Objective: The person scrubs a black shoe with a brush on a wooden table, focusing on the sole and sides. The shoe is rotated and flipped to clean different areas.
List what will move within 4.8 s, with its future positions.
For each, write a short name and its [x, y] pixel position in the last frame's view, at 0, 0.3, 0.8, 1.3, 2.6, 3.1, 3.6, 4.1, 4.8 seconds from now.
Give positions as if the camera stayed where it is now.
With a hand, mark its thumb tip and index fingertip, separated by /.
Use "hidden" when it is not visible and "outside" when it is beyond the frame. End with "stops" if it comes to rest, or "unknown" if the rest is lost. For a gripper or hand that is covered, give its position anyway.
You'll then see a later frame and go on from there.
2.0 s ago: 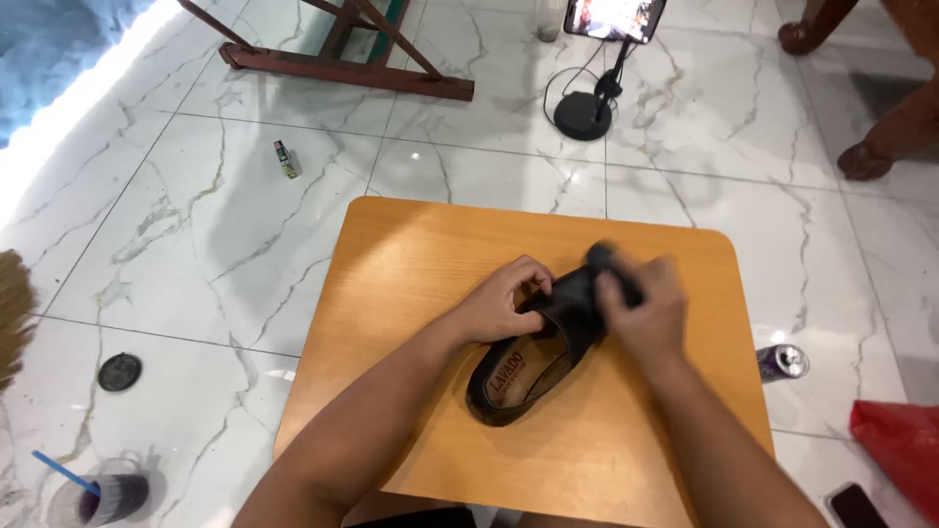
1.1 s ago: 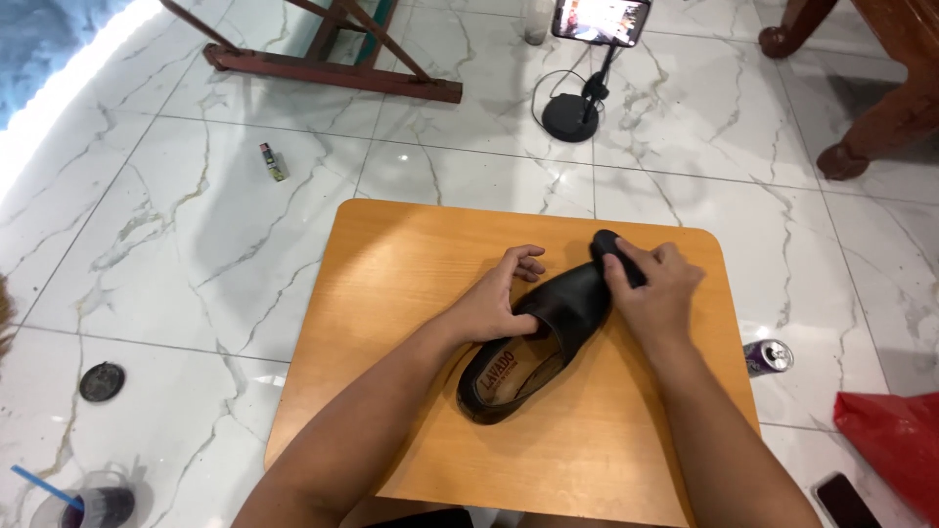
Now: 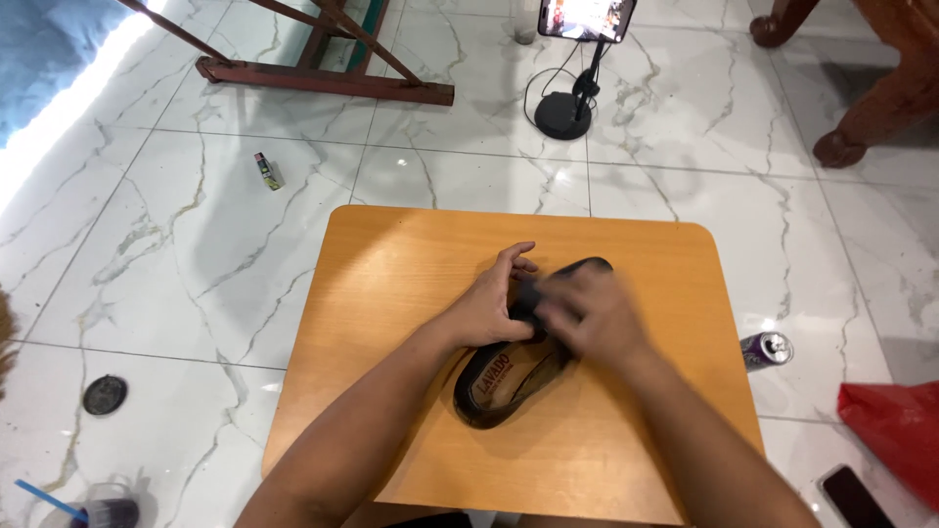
black leather shoe: [528, 346] [528, 341] [512, 325] [510, 310] [521, 278] [518, 271] [515, 262] [509, 266] [491, 250]
black shoe brush: [540, 301] [588, 258] [593, 255] [604, 248] [549, 295] [553, 275] [533, 318] [534, 323] [585, 260]
left hand: [528, 331]/[530, 245] [525, 325]/[529, 247] [508, 298]/[535, 285] [510, 277]/[532, 269] [487, 258]/[523, 232] [487, 258]/[525, 230] [481, 250]/[516, 221] [473, 253]/[509, 225] [474, 241]/[490, 204]
right hand: [544, 305]/[540, 286] [582, 270]/[584, 245] [589, 272]/[592, 245] [597, 258]/[609, 228] [539, 324]/[567, 302] [547, 285]/[568, 288] [523, 341]/[548, 326] [525, 343]/[550, 327] [585, 267]/[597, 267]

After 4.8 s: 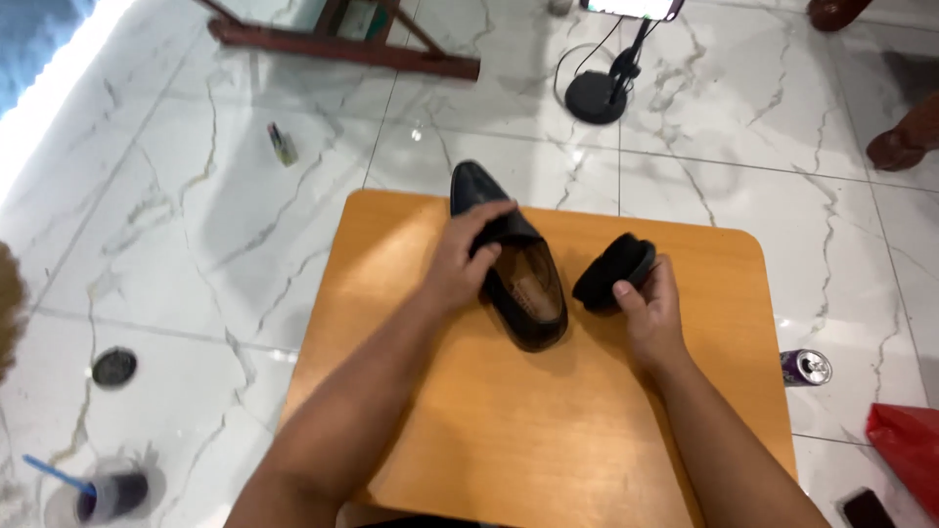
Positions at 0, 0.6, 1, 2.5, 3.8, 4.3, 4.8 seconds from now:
black leather shoe: [511, 258] [497, 263] [525, 281] [508, 287] [511, 283] [499, 308] [507, 348]
black shoe brush: [613, 273] [555, 309] [569, 310] [621, 303] [638, 296] [632, 296] [590, 318]
left hand: [492, 247]/[512, 207] [477, 243]/[506, 213] [497, 253]/[535, 223] [547, 267]/[523, 243] [552, 326]/[539, 300] [564, 333]/[538, 319] [567, 336]/[529, 323]
right hand: [613, 282]/[626, 281] [563, 308]/[572, 302] [580, 305]/[581, 311] [614, 306]/[629, 276] [631, 300]/[654, 270] [621, 298]/[654, 267] [570, 337]/[590, 289]

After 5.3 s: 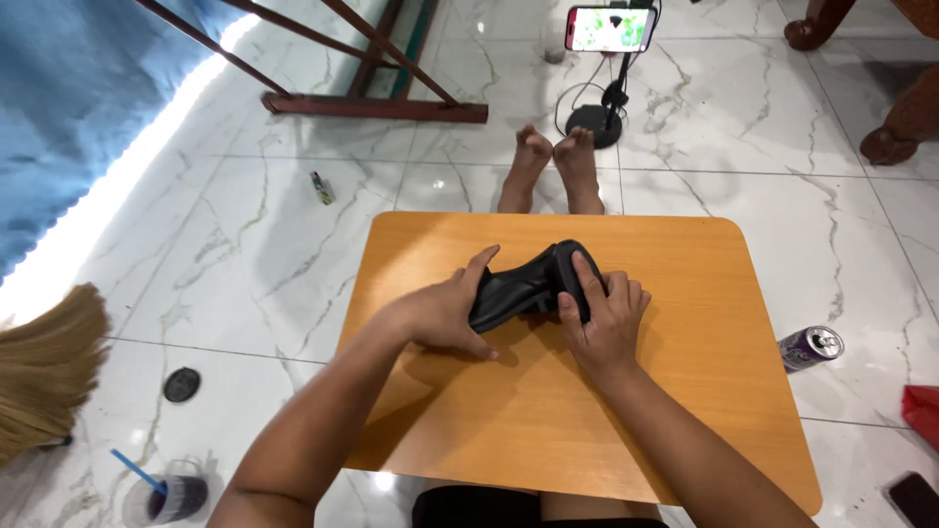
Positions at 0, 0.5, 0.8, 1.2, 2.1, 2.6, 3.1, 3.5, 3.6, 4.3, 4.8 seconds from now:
black leather shoe: [506, 298] [522, 294] [522, 293] [529, 281] [515, 290] [513, 284] [507, 291] [505, 294] [514, 286] [503, 292] [506, 292]
black shoe brush: [575, 279] [563, 289] [582, 281] [531, 319] [569, 283] [567, 294] [557, 302] [571, 285] [521, 331] [572, 272] [567, 274]
left hand: [498, 359]/[492, 247] [508, 340]/[511, 250] [508, 344]/[513, 253] [518, 361]/[511, 260] [501, 340]/[504, 259] [497, 333]/[502, 251] [513, 330]/[503, 258] [493, 339]/[499, 256] stops
right hand: [559, 293]/[572, 250] [547, 303]/[554, 266] [553, 301]/[563, 259] [519, 340]/[518, 303] [553, 305]/[559, 261] [554, 311]/[554, 273] [541, 324]/[544, 283] [552, 305]/[556, 265] [505, 347]/[504, 307] [559, 291]/[566, 247] [555, 292]/[560, 246]

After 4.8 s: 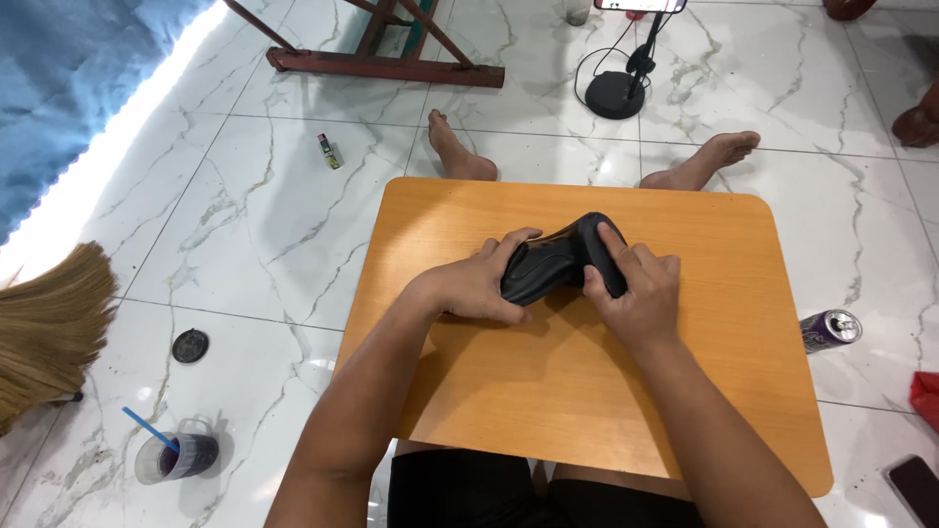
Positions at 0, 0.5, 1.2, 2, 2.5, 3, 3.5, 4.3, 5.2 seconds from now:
black shoe brush: [602, 254] [625, 248] [594, 289] [548, 316] [563, 276] [538, 337] [559, 289] [553, 293] [541, 326]
left hand: [524, 321]/[535, 232] [556, 326]/[530, 266] [543, 218]/[542, 250] [534, 228]/[529, 257] stops
right hand: [586, 272]/[596, 224] [613, 268]/[644, 217] [590, 308]/[585, 255] [542, 339]/[539, 283] [549, 305]/[558, 243] [528, 366]/[520, 306] [552, 313]/[551, 260] [545, 317]/[544, 261] [533, 347]/[526, 293]

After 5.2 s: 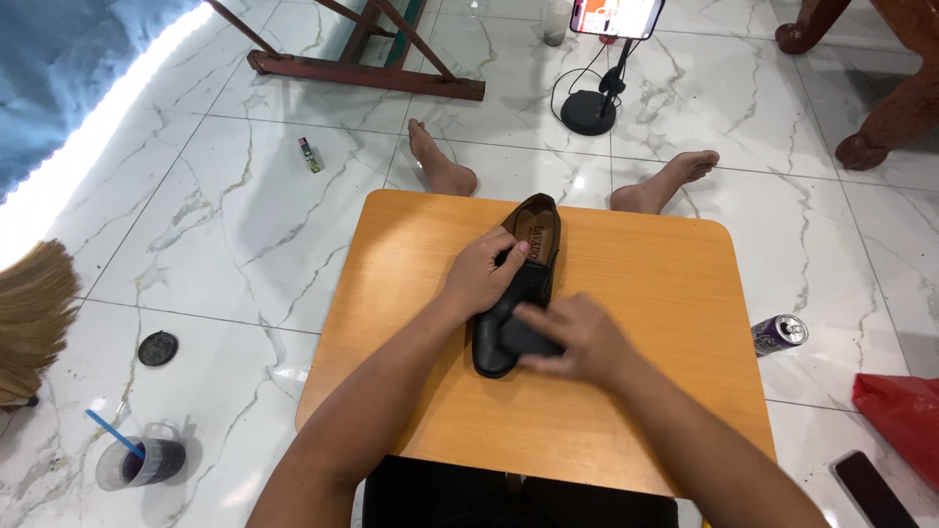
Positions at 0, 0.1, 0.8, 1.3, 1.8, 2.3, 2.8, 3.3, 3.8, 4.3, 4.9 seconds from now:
black leather shoe: [516, 287] [519, 289] [510, 286] [511, 286] [512, 286] [512, 285] [508, 284] [507, 286] [502, 284] [499, 295] [493, 318]
black shoe brush: [528, 339] [511, 369] [547, 305] [559, 307] [558, 302] [539, 323] [523, 349] [518, 359] [516, 352] [543, 326] [580, 265]
left hand: [524, 241]/[515, 267] [524, 241]/[515, 268] [520, 238]/[511, 265] [518, 239]/[512, 264] [519, 238]/[512, 264] [518, 239]/[508, 264] [513, 237]/[507, 264] [514, 236]/[502, 270] [506, 229]/[489, 270] [507, 245]/[477, 275] [517, 270]/[483, 297]
right hand: [521, 359]/[516, 307] [503, 394]/[490, 342] [538, 332]/[537, 279] [549, 333]/[547, 278] [551, 330]/[546, 276] [537, 348]/[524, 300] [526, 376]/[505, 339] [519, 387]/[499, 354] [513, 381]/[494, 349] [540, 355]/[528, 322] [588, 279]/[590, 236]

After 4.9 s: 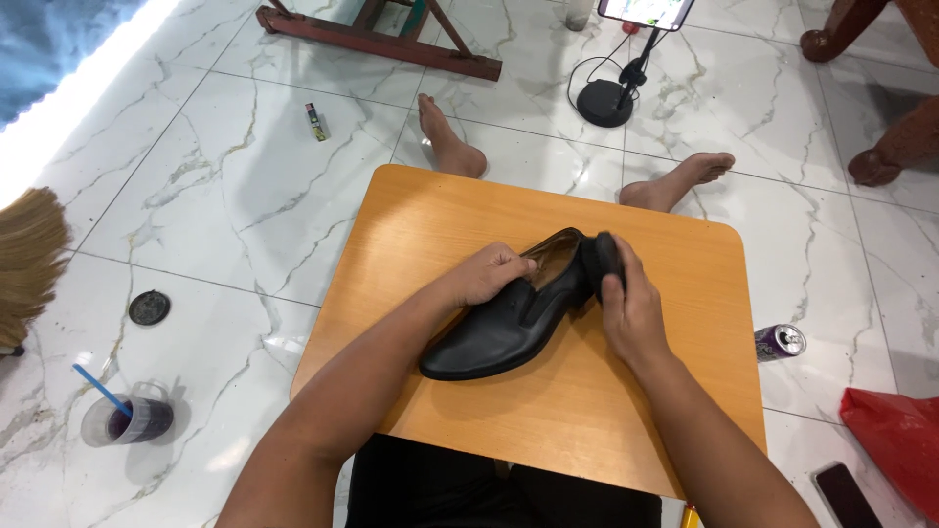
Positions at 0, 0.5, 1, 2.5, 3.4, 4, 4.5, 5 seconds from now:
black shoe brush: [602, 265] [596, 270] [579, 293] [538, 345] [573, 285] [539, 335] [583, 293] [597, 272]
left hand: [536, 264]/[498, 289] [520, 263]/[514, 280] [516, 266]/[520, 276] [511, 259]/[517, 274] [509, 260]/[510, 277] [515, 258]/[517, 278] stops
right hand: [609, 281]/[614, 236] [586, 289]/[607, 237] [568, 312]/[579, 264] [533, 371]/[525, 310] [561, 309]/[579, 255] [519, 356]/[528, 304] [564, 317]/[584, 266] [589, 288]/[606, 241]

